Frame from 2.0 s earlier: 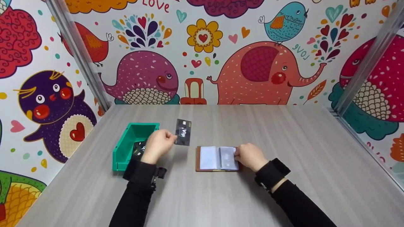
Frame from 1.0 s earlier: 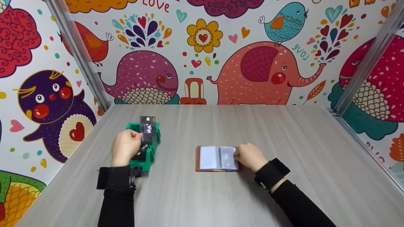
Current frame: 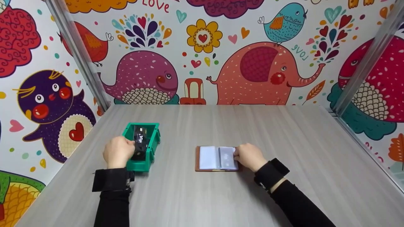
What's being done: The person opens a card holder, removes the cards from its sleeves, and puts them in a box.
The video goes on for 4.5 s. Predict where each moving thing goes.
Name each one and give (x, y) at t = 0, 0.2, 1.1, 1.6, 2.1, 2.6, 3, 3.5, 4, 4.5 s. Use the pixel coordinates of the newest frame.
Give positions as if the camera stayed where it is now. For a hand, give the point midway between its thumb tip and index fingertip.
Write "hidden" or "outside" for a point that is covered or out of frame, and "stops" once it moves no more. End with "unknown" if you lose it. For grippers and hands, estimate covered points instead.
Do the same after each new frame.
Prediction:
black VIP card: (141, 137) (142, 138) (140, 151) stops
left hand: (130, 148) (131, 148) (133, 147) (141, 144) (157, 141) (179, 145) (194, 156) (201, 163) stops

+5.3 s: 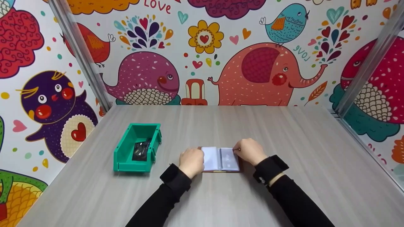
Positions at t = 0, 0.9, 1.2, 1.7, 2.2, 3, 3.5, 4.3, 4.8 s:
left hand: (200, 167) (200, 166) (200, 166) (200, 166) (200, 166) (200, 167) (202, 161) (220, 163) (219, 166)
right hand: (235, 154) (235, 156) (236, 157) (233, 158) (232, 160) stops

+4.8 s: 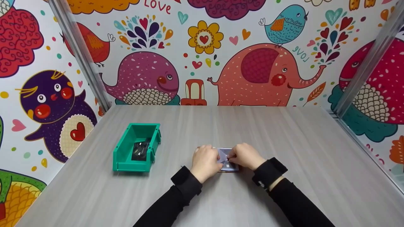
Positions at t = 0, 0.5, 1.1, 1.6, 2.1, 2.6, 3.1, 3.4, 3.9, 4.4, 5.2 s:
left hand: (219, 165) (216, 166) (214, 164) (212, 163) (204, 161) (198, 161) stops

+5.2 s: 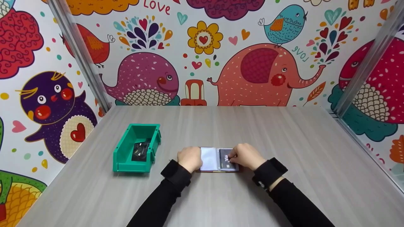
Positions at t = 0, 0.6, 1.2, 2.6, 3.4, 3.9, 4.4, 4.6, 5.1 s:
left hand: (198, 164) (198, 164) (198, 163) (198, 164) (198, 163) (199, 162) (211, 162) (212, 162) (214, 162)

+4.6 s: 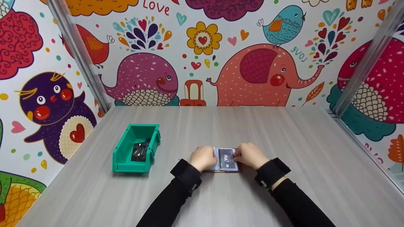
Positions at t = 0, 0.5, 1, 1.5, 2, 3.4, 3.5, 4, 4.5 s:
black VIP card: (227, 159) (227, 159) (227, 159) (226, 158) (225, 158) (215, 157) (214, 156) (210, 152) (191, 139)
left hand: (211, 162) (214, 162) (216, 163) (218, 162) (218, 162) (206, 161) (204, 160) (197, 157) (181, 146)

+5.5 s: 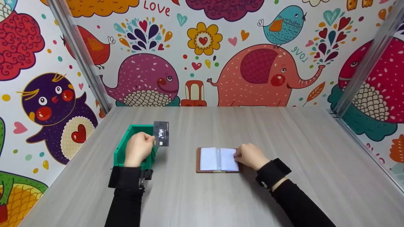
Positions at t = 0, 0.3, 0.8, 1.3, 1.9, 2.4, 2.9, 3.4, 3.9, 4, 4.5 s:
black VIP card: (162, 134) (152, 133) (139, 135) (140, 154) stops
left hand: (152, 144) (143, 143) (130, 146) (130, 148) (131, 148) (139, 145) (163, 142) (190, 155) (201, 164) stops

